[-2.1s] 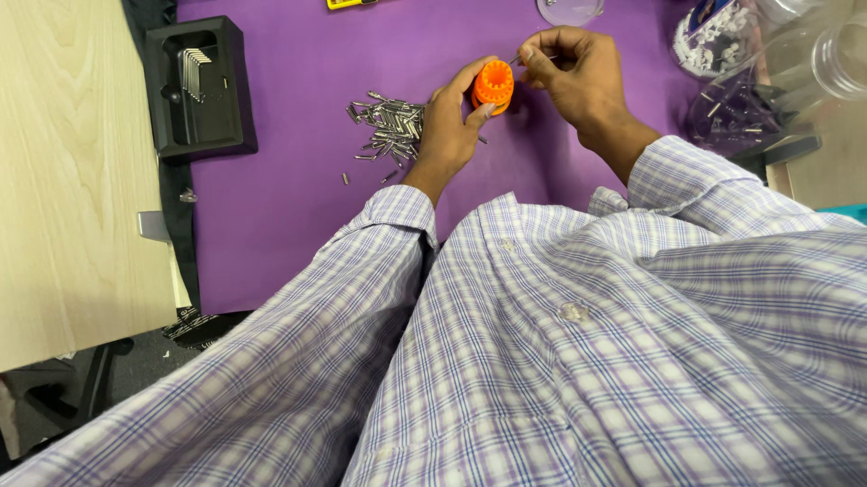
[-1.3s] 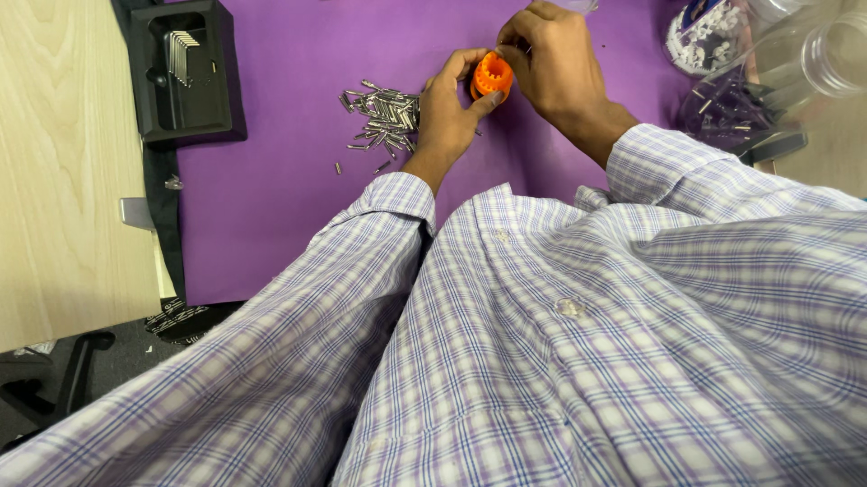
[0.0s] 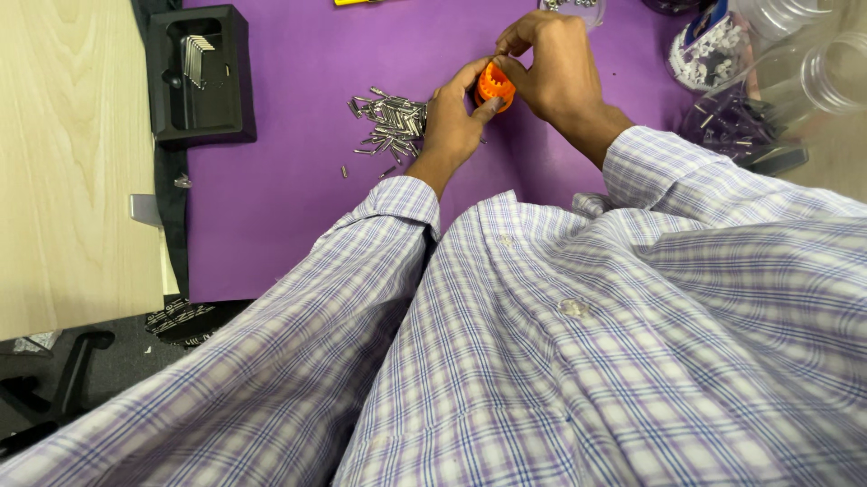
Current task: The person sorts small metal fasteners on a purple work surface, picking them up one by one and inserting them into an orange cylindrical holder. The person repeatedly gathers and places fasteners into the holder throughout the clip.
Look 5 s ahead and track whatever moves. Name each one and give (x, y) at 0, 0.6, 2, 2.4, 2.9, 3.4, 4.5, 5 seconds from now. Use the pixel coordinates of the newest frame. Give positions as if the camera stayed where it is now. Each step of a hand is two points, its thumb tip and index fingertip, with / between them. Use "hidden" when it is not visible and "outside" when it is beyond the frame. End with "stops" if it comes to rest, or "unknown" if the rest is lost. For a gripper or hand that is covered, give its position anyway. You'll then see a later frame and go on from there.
orange cylindrical bit holder: (496, 85) (499, 58) stops
pile of small metal bits: (392, 124) (392, 124) (400, 110) (401, 106) (397, 105) (399, 104) (399, 118) (385, 128)
small metal bit: (493, 58) (507, 28) stops
left hand: (498, 103)/(489, 57) (457, 91)/(438, 64) (416, 134)/(408, 110) (384, 134)/(385, 97) (374, 124)/(368, 101) (373, 123)/(390, 100) (369, 111)/(360, 83) (337, 134)/(326, 105)
right hand: (493, 55)/(495, 40) (497, 112)/(510, 112) (433, 144)/(419, 110) (436, 141)/(431, 109) (430, 135)/(438, 132) (448, 110)/(438, 88) (415, 81)/(412, 62) (413, 114)/(403, 102)

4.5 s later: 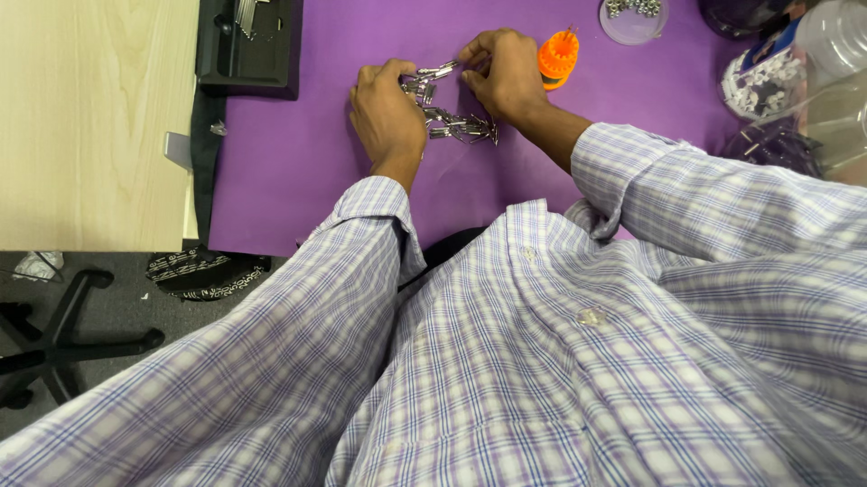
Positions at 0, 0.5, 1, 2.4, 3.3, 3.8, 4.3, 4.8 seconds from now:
pile of small metal bits: (440, 108) (425, 116) (425, 116) (441, 124) (446, 113) (445, 111) (391, 126) (391, 126)
small metal bit: hidden hidden hidden hidden hidden (490, 118) (498, 114) (507, 107)
left hand: (411, 97)/(407, 68) (375, 115)/(369, 85) (370, 143)/(358, 98) (420, 110)/(407, 98) (456, 125)/(452, 95) (430, 120)/(431, 97) (449, 113)/(437, 114) (450, 109)/(445, 105)
right hand: (461, 73)/(462, 54) (454, 106)/(446, 92) (471, 106)/(445, 103) (473, 101)/(461, 95) (494, 142)/(494, 111) (498, 126)/(500, 110) (502, 113)/(510, 110) (514, 93)/(517, 87)

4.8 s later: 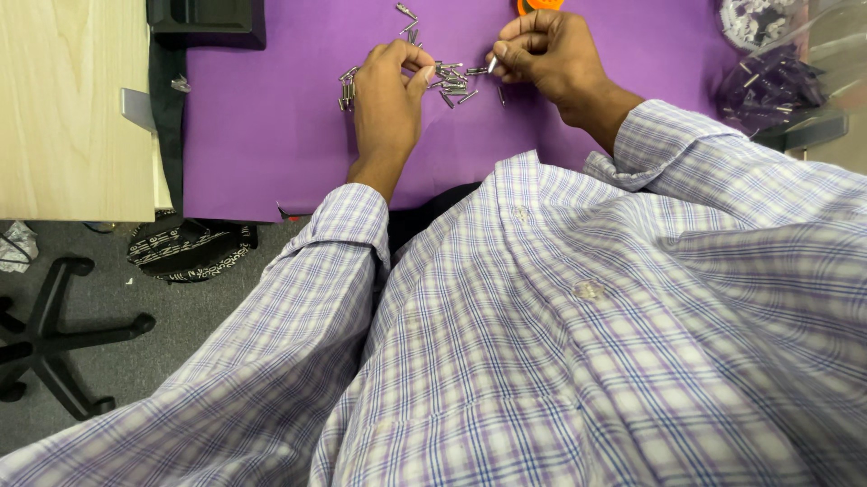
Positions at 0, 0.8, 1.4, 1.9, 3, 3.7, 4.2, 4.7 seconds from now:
small metal bit: (493, 64) (474, 50) (459, 39) (469, 32) (518, 45) (516, 48) (515, 35) (517, 39)
small metal bit: (428, 70) (421, 70) (453, 32) (462, 31) (488, 71) (481, 78) hidden hidden
left hand: (431, 70)/(425, 65) (412, 67)/(405, 55) (449, 39)/(428, 12) (465, 28)/(446, 8) (482, 77)/(477, 64) (473, 75)/(469, 54) (505, 42)/(497, 36) (503, 54)/(490, 46)
right hand: (500, 48)/(503, 40) (459, 91)/(462, 83) (472, 42)/(464, 32) (482, 34)/(479, 24) (522, 44)/(518, 42) (526, 52)/(525, 43) (522, 44)/(518, 33) (516, 44)/(516, 38)

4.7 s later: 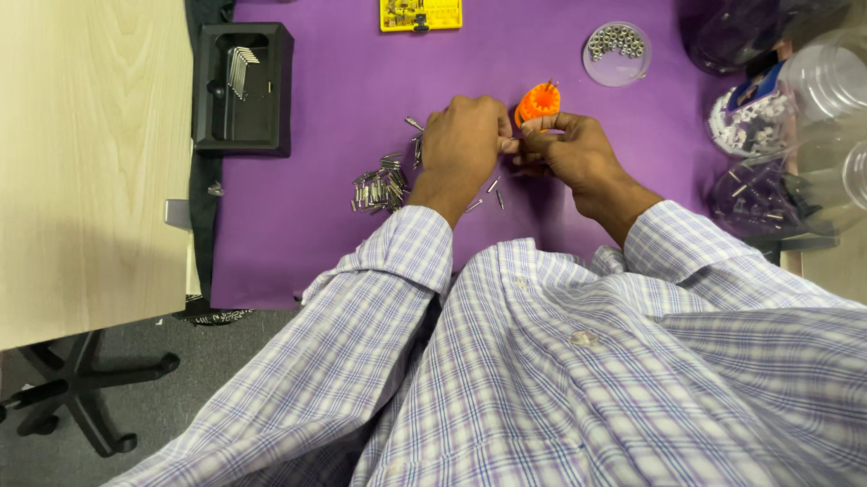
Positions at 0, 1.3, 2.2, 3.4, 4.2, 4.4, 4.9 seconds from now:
pile of small metal bits: (383, 185) (383, 185) (383, 185) (429, 172) (406, 176) stops
small metal bit: (522, 131) (563, 87) (559, 89) hidden hidden hidden hidden
small metal bit: (515, 139) (547, 85) (548, 86) hidden hidden hidden hidden
left hand: (510, 142)/(498, 135) (545, 82)/(541, 75) (529, 91)/(524, 58) (406, 149)/(399, 135) (363, 156)/(364, 131) (374, 162)/(369, 139) (392, 159)/(384, 145)
right hand: (521, 135)/(521, 130) (572, 81)/(576, 80) (571, 98)/(596, 65) (476, 157)/(474, 147) (420, 144)/(420, 135) (428, 146)/(427, 136) (441, 149)/(434, 143)

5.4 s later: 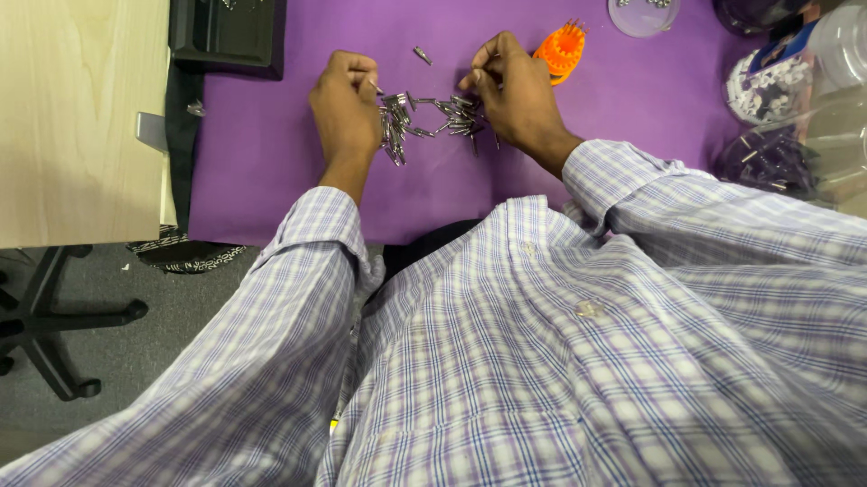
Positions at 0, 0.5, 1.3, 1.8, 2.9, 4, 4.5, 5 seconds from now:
pile of small metal bits: (420, 120) (418, 118) (449, 118) (403, 122) stops
small metal bit: (473, 76) (473, 101) (483, 104) (500, 118) (500, 115) (601, 38) (602, 29) (595, 35)
left hand: (373, 77)/(371, 72) (398, 146)/(388, 106) (420, 122)/(412, 120) (438, 106)/(440, 95) (450, 129)/(442, 115) (558, 21)/(549, 14) (551, 3)/(547, 6) (570, 14)/(570, 2)
right hand: (477, 70)/(482, 65) (472, 100)/(478, 98) (483, 115)/(487, 113) (512, 112)/(514, 110) (515, 109)/(518, 108) (619, 29)/(620, 32) (616, 24)/(619, 26) (609, 49)/(607, 33)

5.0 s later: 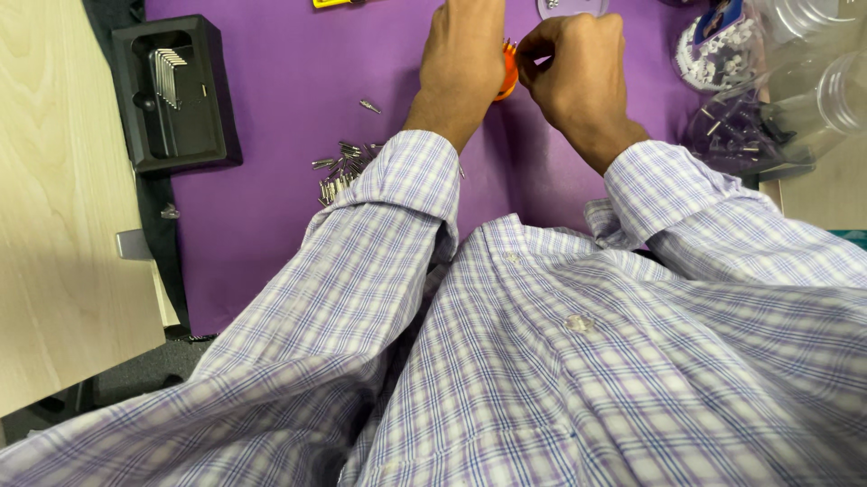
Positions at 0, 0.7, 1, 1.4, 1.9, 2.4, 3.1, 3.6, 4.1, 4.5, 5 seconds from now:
pile of small metal bits: (347, 168) (347, 168) (347, 168) (395, 142) (369, 150) stops
small metal bit: hidden (455, 155) (455, 155) (455, 155) (461, 139) (465, 125) (456, 140) stops
left hand: (490, 32)/(486, 22) (438, 87)/(434, 74) (409, 150)/(392, 120) (391, 165)/(385, 135) (338, 169)/(314, 139) (347, 151)/(332, 121) (305, 136)/(297, 126) (340, 167)/(320, 154) (326, 148)/(317, 154) (312, 145)/(304, 143) (333, 181)/(324, 170)
right hand: (528, 59)/(523, 45) (510, 110)/(518, 111) (475, 180)/(489, 127) (456, 174)/(463, 136) (475, 139)/(475, 136) (475, 124)/(482, 129) (461, 144)/(472, 129) (470, 139)/(472, 132) (468, 144)/(468, 141) (471, 142)/(471, 140) (470, 150)/(471, 141)

